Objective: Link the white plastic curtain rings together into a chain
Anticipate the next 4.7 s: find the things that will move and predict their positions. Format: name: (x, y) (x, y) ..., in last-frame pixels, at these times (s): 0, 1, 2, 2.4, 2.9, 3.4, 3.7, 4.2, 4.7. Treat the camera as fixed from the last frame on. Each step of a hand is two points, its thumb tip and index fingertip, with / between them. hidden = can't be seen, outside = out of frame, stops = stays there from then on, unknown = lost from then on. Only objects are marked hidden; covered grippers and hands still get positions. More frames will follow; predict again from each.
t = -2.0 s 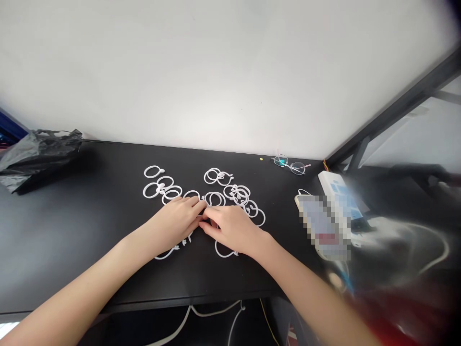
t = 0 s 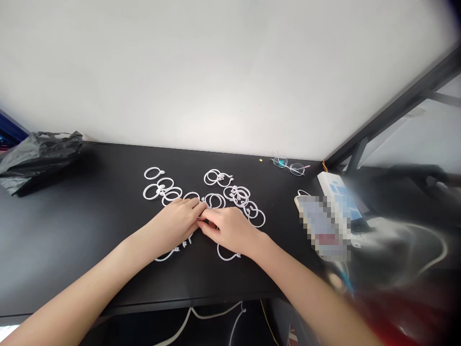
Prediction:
white plastic curtain ring: hidden hidden hidden hidden hidden (199, 203) (199, 204) (200, 208) (200, 213)
left hand: (196, 215)/(199, 220) (196, 215)/(198, 221) (197, 216)/(198, 222) (198, 213)/(195, 221) (203, 202)/(195, 214) (203, 207)/(199, 213) (203, 207)/(198, 212) (203, 208)/(197, 207) (197, 202)/(193, 210)
right hand: (201, 222)/(206, 228) (202, 222)/(207, 228) (202, 221)/(209, 229) (203, 219)/(207, 226) (208, 211)/(211, 219) (220, 204)/(213, 207) (230, 199)/(220, 193) (232, 196)/(222, 194) (224, 195)/(219, 196)

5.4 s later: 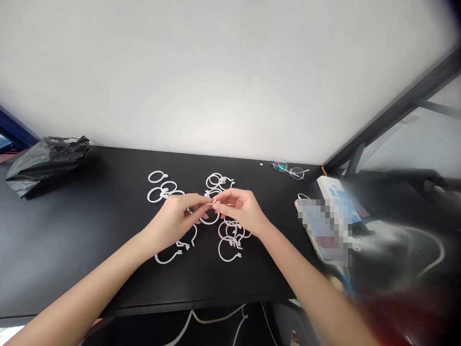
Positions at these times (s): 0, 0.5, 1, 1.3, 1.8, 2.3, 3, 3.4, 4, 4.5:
white plastic curtain ring: (209, 213) (214, 211) (206, 205) (202, 202) (172, 194) (173, 194) (175, 194) (175, 194) (175, 194) hidden
white plastic curtain ring: (197, 204) (197, 204) (197, 204) (197, 204) (197, 204) (196, 207) (206, 214) (212, 207) (207, 205) (173, 190)
left hand: (210, 207)/(215, 207) (218, 215)/(216, 220) (210, 219)/(204, 235) (202, 201)/(196, 212) (178, 188)/(172, 189) (202, 216)/(204, 202) (210, 216)/(211, 205) (212, 204)/(211, 219) (205, 199)/(200, 211) (186, 188)/(177, 186)
right hand: (213, 208)/(214, 204) (214, 206)/(225, 210) (210, 214)/(225, 226) (217, 207)/(225, 220) (217, 204)/(224, 217) (217, 205)/(225, 219) (215, 208)/(226, 218) (216, 209)/(226, 221) (213, 211)/(218, 222) (190, 249)/(187, 243)

